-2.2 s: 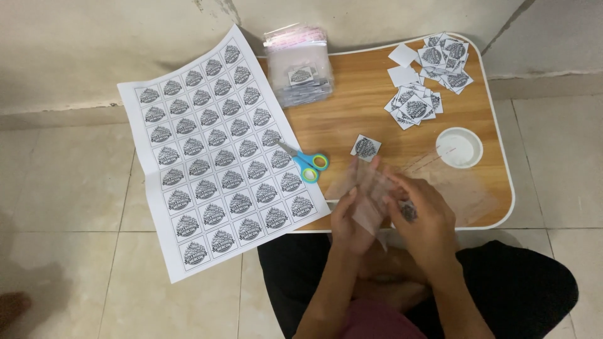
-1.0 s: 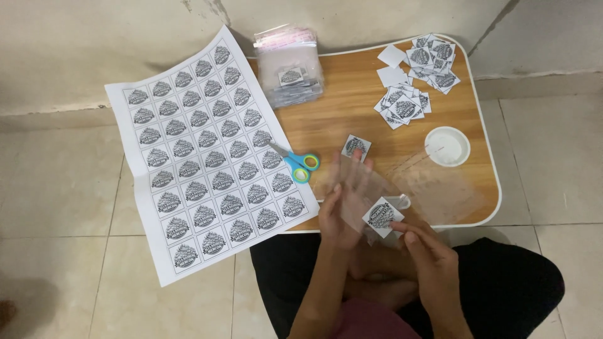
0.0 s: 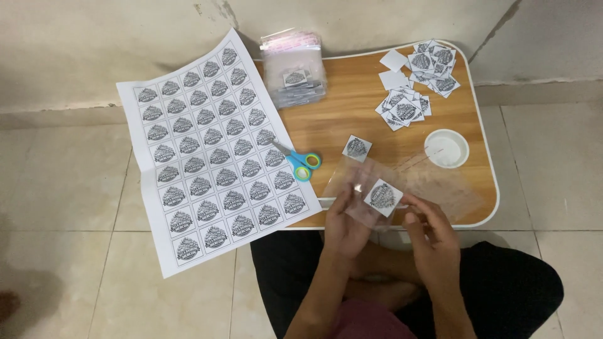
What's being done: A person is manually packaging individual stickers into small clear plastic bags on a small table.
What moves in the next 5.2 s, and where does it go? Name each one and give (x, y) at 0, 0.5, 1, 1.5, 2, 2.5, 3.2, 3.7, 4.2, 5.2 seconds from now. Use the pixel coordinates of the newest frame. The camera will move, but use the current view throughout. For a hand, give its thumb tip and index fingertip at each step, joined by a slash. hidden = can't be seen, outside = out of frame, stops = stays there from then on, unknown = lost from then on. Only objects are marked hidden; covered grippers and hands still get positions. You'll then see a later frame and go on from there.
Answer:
square logo sticker: (383, 198) (405, 196) (425, 212) (405, 233) (383, 226) (373, 233) (376, 232) (373, 221) (396, 198) (359, 148)
small clear plastic bag: (367, 192) (396, 195) (422, 207) (405, 228) (394, 242) (386, 235) (403, 228) (401, 214) (406, 201) (384, 134)
left hand: (348, 189)/(360, 170) (375, 192)/(401, 176) (369, 201)/(384, 192) (362, 210)/(382, 185) (342, 213)/(359, 194) (336, 206)/(350, 191) (348, 205)/(362, 191) (340, 194)/(362, 172) (356, 195)/(357, 175) (348, 151)/(350, 152)
right hand: (406, 220)/(405, 198) (421, 222)/(439, 191) (463, 223)/(458, 180) (446, 241)/(445, 215) (450, 253)/(447, 236) (405, 228)/(401, 213) (422, 223)/(410, 213) (420, 216)/(400, 210) (439, 202)/(421, 192) (486, 212)/(470, 197)

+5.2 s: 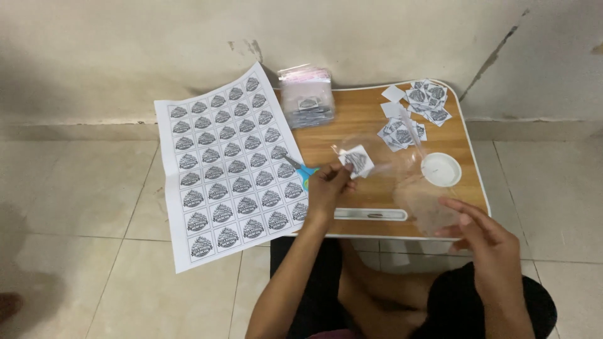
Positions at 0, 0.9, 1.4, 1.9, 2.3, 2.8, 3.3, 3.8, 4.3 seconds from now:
square logo sticker: (356, 161) (300, 106) stops
small clear plastic bag: (377, 151) (307, 93) stops
small clear plastic bag: (429, 202) (429, 202) (429, 202) (425, 188) (434, 187) (427, 194) (407, 179) (400, 161) (408, 158)
left hand: (348, 167)/(350, 169) (285, 96)/(278, 113) (347, 161)/(346, 161) (379, 202)/(381, 205) (417, 207)/(414, 192) (407, 204)/(391, 211) (396, 198)/(395, 196) (408, 170)/(409, 184) (424, 179)/(427, 184)
right hand: (461, 218)/(449, 207) (472, 238)/(459, 232) (413, 215)/(430, 194) (425, 202)/(425, 197) (439, 213)/(434, 212) (464, 203)/(456, 193) (450, 193)/(426, 189) (449, 190)/(433, 179) (464, 188)/(438, 181)

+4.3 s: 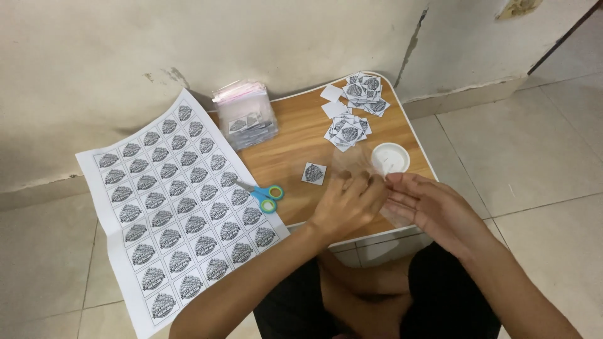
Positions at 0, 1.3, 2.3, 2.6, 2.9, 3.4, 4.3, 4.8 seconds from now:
square logo sticker: (314, 173) (314, 173) (314, 173) (314, 173) (314, 173) (314, 173) (319, 184) (309, 217)
small clear plastic bag: (344, 169) (349, 204) (354, 207) (344, 206) (328, 211) (271, 204) (270, 207) (275, 211)
left hand: (371, 181)/(376, 183) (341, 200)/(344, 194) (340, 211)/(351, 186) (336, 217)/(337, 194) (319, 213)/(311, 177) (247, 201)/(249, 180) (249, 199)/(249, 179) (257, 202)/(257, 178)
right hand: (412, 179)/(388, 176) (394, 202)/(367, 188) (383, 212)/(356, 178) (372, 207)/(348, 191) (348, 210)/(324, 203) (329, 184)/(329, 171) (325, 191)/(338, 176) (320, 219)/(317, 213)

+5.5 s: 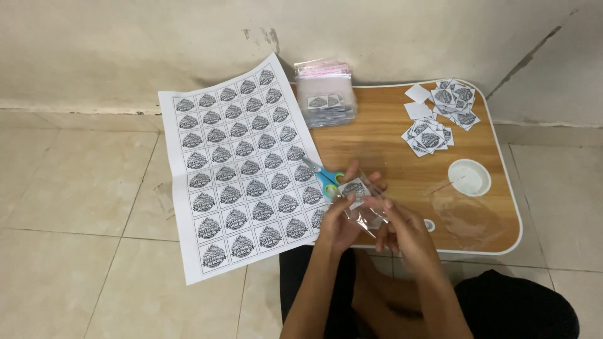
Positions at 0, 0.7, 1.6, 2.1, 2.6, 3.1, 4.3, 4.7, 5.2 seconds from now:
square logo sticker: (354, 193) (387, 204) (384, 199) (382, 198) (422, 200) (409, 188) (328, 96) stops
small clear plastic bag: (363, 201) (397, 204) (401, 203) (397, 203) (450, 185) (427, 167) (337, 84) stops
small clear plastic bag: (468, 218) (468, 218) (468, 218) (468, 218) (468, 218) (468, 218) (468, 218) (472, 218) (457, 230)
left hand: (352, 194)/(353, 161) (373, 191)/(380, 191) (373, 195)/(379, 189) (373, 194)/(378, 188) (409, 204)/(409, 200) (387, 183)/(392, 181) (323, 108)/(317, 100) (411, 221)/(410, 213) (453, 230)/(455, 228)
right hand: (388, 201)/(371, 201) (429, 202)/(404, 208) (443, 208)/(411, 210) (427, 220)/(403, 215) (435, 225)/(438, 209) (473, 220)/(468, 212) (456, 227)/(482, 203) (477, 229)/(477, 220) (490, 246)/(471, 238)

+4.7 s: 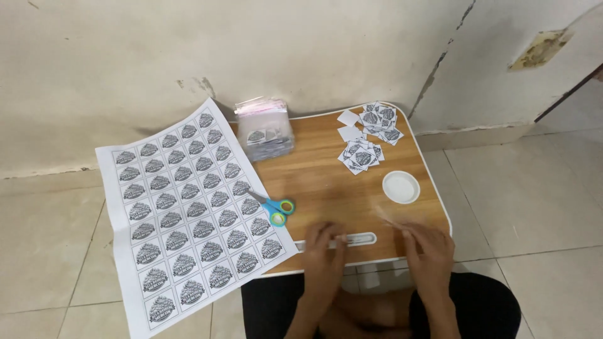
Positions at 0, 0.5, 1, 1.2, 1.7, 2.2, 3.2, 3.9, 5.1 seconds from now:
small clear plastic bag: (400, 226) (387, 240) (363, 219) (364, 219) (341, 221) (349, 207) (359, 239) (365, 235) (338, 227)
left hand: (345, 238)/(343, 231) (380, 241)/(384, 238) (362, 234)/(351, 241) (353, 231)/(355, 230) (346, 217)/(344, 222) (359, 233)/(358, 222) (336, 230)/(341, 225) (348, 238)/(358, 227) (317, 200)/(320, 194)
right hand: (406, 235)/(405, 227) (417, 250)/(402, 245) (425, 248)/(420, 234) (438, 223)/(415, 205) (391, 214)/(368, 211) (385, 214)/(368, 208) (399, 235)/(361, 233) (417, 233)/(371, 208) (379, 161)/(368, 144)

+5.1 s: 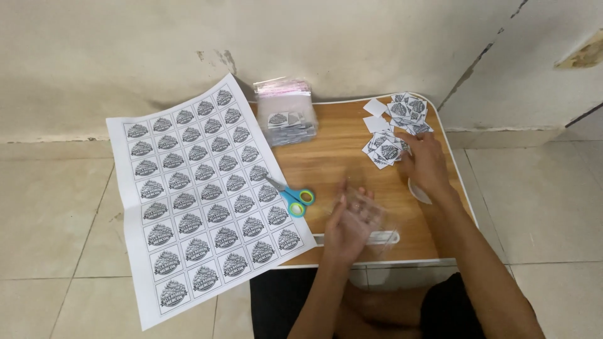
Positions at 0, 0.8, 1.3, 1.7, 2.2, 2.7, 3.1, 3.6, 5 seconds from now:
small clear plastic bag: (363, 222) (368, 217) (366, 213) (370, 213) (377, 217) (373, 216) (386, 221) (400, 221) (416, 250)
square logo sticker: (389, 152) (410, 176) (401, 228) (390, 227) (376, 225) (364, 219) (379, 213) (390, 220) (410, 248)
left hand: (340, 192)/(343, 185) (345, 195)/(343, 180) (349, 199)/(347, 177) (351, 201)/(349, 178) (346, 197)/(346, 176) (354, 206)/(354, 178) (372, 213)/(375, 184) (365, 216)/(376, 218) (399, 241)/(402, 240)
right hand: (405, 155)/(395, 137) (416, 177)/(414, 166) (413, 245)/(405, 233) (401, 242)/(396, 229) (404, 253)/(394, 240) (401, 247)/(382, 230) (410, 251)/(389, 236) (439, 254)/(412, 240) (447, 244)/(424, 250)

